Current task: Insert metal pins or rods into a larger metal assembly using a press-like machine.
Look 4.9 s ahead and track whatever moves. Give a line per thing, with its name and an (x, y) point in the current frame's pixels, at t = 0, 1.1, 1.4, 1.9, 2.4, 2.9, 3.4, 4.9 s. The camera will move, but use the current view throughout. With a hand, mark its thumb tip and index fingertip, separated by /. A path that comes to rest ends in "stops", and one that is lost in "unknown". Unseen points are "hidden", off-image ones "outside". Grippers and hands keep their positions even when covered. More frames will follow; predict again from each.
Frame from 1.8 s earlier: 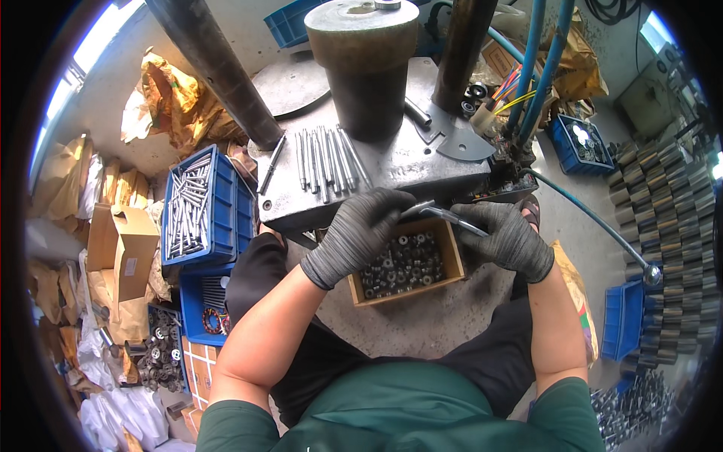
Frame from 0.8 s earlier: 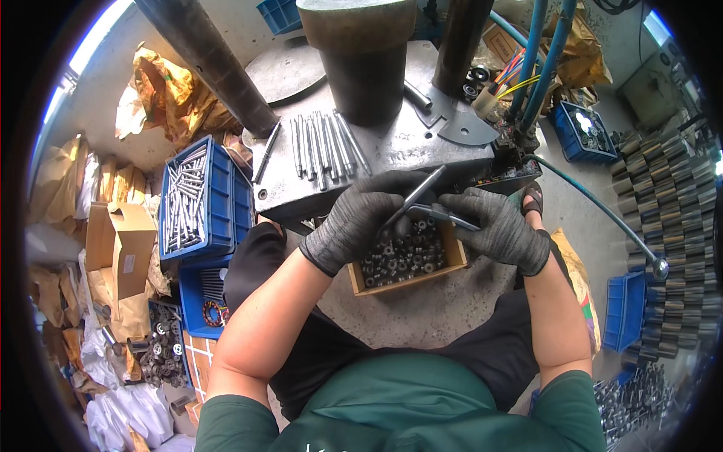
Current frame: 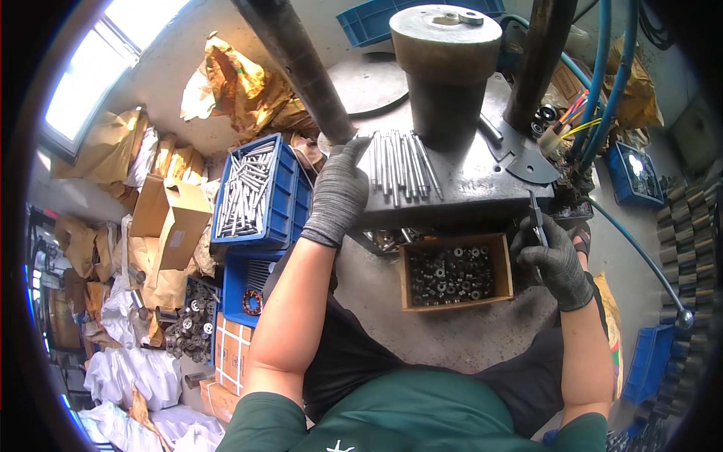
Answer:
metal snap-ring pliers: (539, 226) (497, 219) (483, 199) (505, 171) (529, 161) (537, 188) (525, 188) (518, 210)
steel shaft: hidden (336, 158) (353, 142) (331, 157) stops
steel shaft: hidden hidden hidden hidden (427, 144) (484, 187) (484, 188) (482, 212)
left hand: (355, 169)/(365, 144) (363, 174)/(362, 154) (341, 146)/(336, 126) (377, 153)/(369, 143) (440, 145)/(445, 145) (503, 204)/(500, 199) (498, 203)/(497, 193) (498, 233)/(497, 227)
right hand: (524, 255)/(519, 224) (500, 224)/(495, 207) (488, 197)/(482, 177) (499, 199)/(504, 194) (506, 176)/(513, 171) (511, 203)/(514, 197) (502, 203)/(508, 194) (506, 237)/(485, 210)

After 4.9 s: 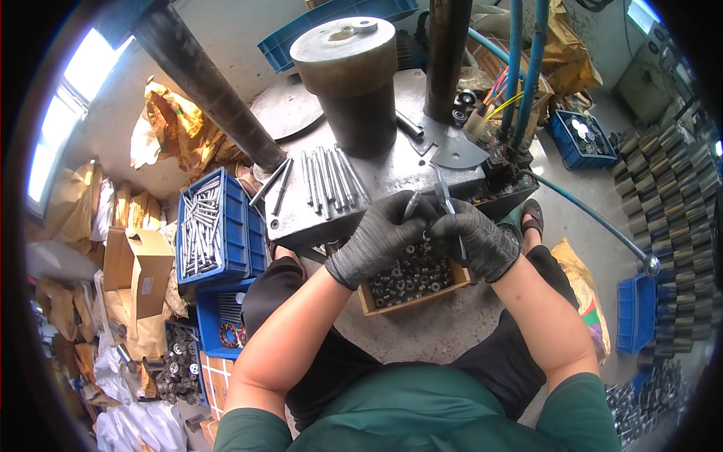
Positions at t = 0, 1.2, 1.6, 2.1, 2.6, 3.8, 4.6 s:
metal snap-ring pliers: (446, 199) (443, 165) (441, 161) (445, 205) (432, 210) (450, 225) (447, 234)
steel shaft: (410, 208) (377, 189) (362, 190) (367, 222) (373, 221) (420, 212) (420, 213)
left hand: (429, 225)/(428, 219) (389, 195)/(394, 189) (384, 184)/(387, 185) (380, 193)/(385, 197) (389, 195)/(385, 198) (415, 226)/(418, 204) (402, 227)/(426, 206)
right hand: (438, 228)/(415, 205) (436, 181)/(435, 172) (432, 170)/(437, 155) (469, 222)/(451, 183) (461, 222)/(440, 195) (465, 241)/(453, 216) (460, 251)/(444, 226)

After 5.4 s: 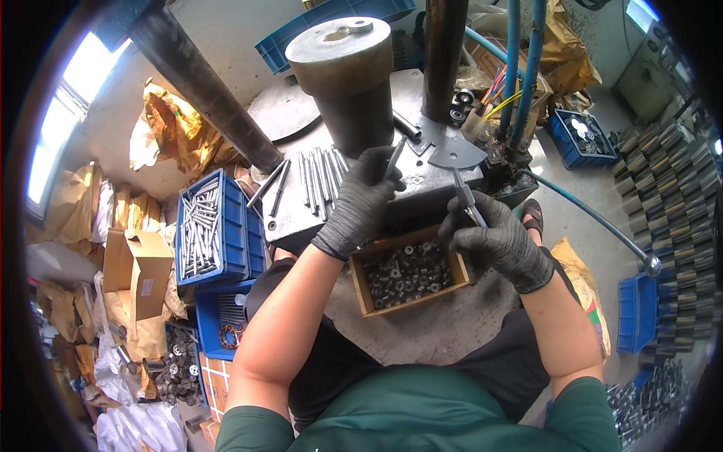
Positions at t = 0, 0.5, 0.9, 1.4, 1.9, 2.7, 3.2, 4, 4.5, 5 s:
metal snap-ring pliers: (469, 203) (485, 190) (472, 196) (459, 195) (444, 201) (471, 201) (449, 230) (434, 235) (459, 203) (457, 212)
steel shaft: (393, 162) (418, 170) (413, 162) (389, 156) (387, 173) (415, 187) (428, 209) (402, 208) (282, 168) (283, 166)
left hand: (397, 186)/(398, 153) (412, 178)/(411, 172) (404, 175)/(401, 170) (404, 171)/(402, 173) (403, 186)/(400, 185) (404, 199)/(405, 182) (409, 214)/(420, 202) (388, 207)/(408, 194) (283, 185)/(286, 169) (295, 186)/(291, 175)
right hand: (461, 238)/(449, 207) (472, 210)/(463, 194) (461, 224)/(457, 194) (480, 221)/(469, 182) (473, 222)/(453, 188) (474, 218)/(469, 190) (460, 244)/(448, 216) (443, 265)/(426, 237) (454, 237)/(446, 203) (453, 232)/(447, 208)

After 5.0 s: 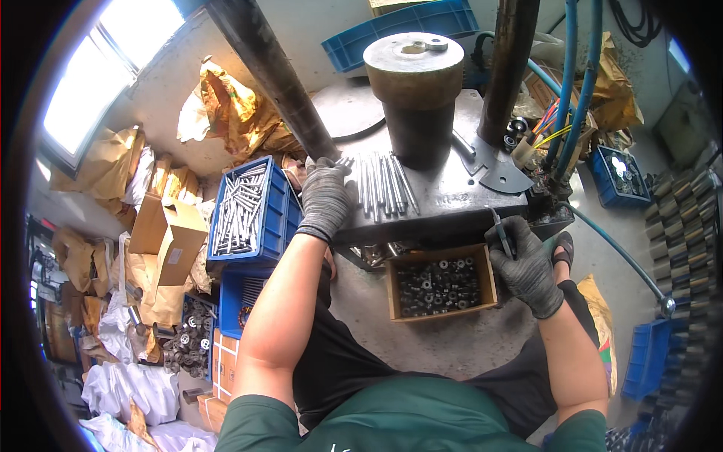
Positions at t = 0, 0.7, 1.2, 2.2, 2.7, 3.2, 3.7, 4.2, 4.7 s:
metal snap-ring pliers: (500, 234) (483, 189) (489, 196) (479, 188) (502, 212) (480, 227) (480, 229) (489, 226) (517, 222)
steel shaft: (339, 164) (332, 174) (328, 180) stops
steel shaft: hidden hidden (388, 168) (427, 196) (424, 195) (428, 196) (430, 196) (442, 197) (458, 215)
left hand: (347, 185)/(345, 174) (352, 181)/(343, 159) (404, 176)/(406, 166) (441, 201)/(442, 203) (443, 206)/(443, 206) (445, 211)/(443, 209) (448, 212)/(446, 213) (447, 207)/(452, 211) (453, 227)/(450, 212)
right hand: (493, 252)/(492, 229) (470, 216)/(469, 206) (473, 210)/(481, 207) (484, 196)/(486, 190) (499, 245)/(501, 199) (504, 242)/(487, 214) (498, 245)/(489, 216) (507, 241)/(493, 214) (516, 236)/(513, 210)

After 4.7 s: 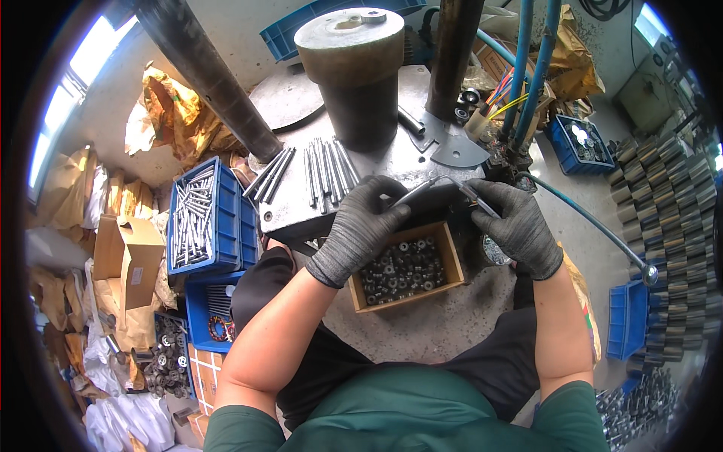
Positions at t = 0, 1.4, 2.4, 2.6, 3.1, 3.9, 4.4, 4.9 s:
metal snap-ring pliers: (474, 198) (438, 228) (438, 173) (454, 175) (447, 192) (425, 206) (426, 207) (460, 202)
steel shaft: (410, 195) (412, 200) (365, 181) (395, 183) (404, 196) (365, 184) (367, 186) (403, 193)
left hand: (406, 209)/(401, 194) (400, 204)/(425, 188) (378, 184)/(378, 168) (405, 201)/(405, 185) (422, 208)/(423, 202) (385, 190)/(384, 193) (387, 192)/(385, 195) (396, 202)/(399, 189)
right hand: (475, 213)/(470, 185) (446, 246)/(432, 218) (432, 189)/(435, 183) (432, 200)/(431, 190) (429, 212)/(426, 198) (457, 225)/(436, 193) (455, 220)/(436, 195) (463, 221)/(458, 191)

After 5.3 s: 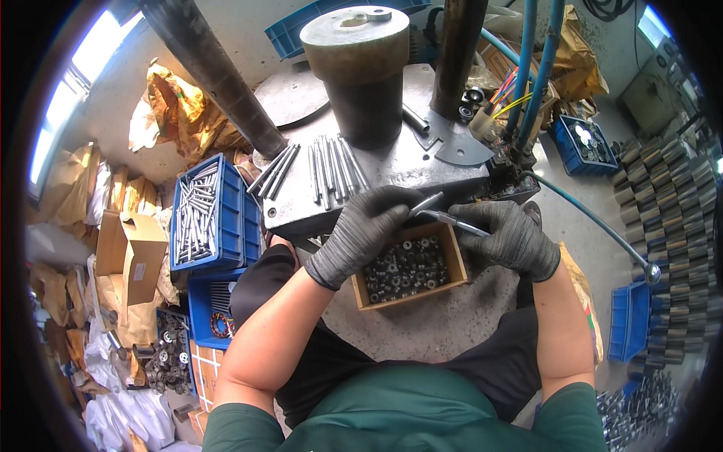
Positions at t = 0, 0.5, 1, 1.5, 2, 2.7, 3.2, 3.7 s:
metal snap-ring pliers: (454, 221) (448, 233) (439, 234) (455, 158) (434, 150) (447, 153) stops
steel shaft: (421, 207) (418, 213) (406, 207) (299, 156) hidden hidden hidden hidden
bunch of steel shafts: hidden hidden hidden hidden (284, 162) (281, 170) (235, 253) (198, 196)
left hand: (407, 213)/(416, 198) (405, 225)/(426, 204) (397, 220)/(415, 198) (301, 165)/(300, 152) (290, 172)/(273, 157) (283, 178)/(268, 167) (236, 244)/(242, 244) (198, 191)/(205, 186)
right hand: (465, 240)/(454, 214) (461, 249)/(444, 216) (449, 258)/(436, 230) (462, 176)/(465, 153) (444, 161)/(448, 147) (490, 187)/(491, 173) (492, 244)/(488, 237) (491, 263)/(490, 254)

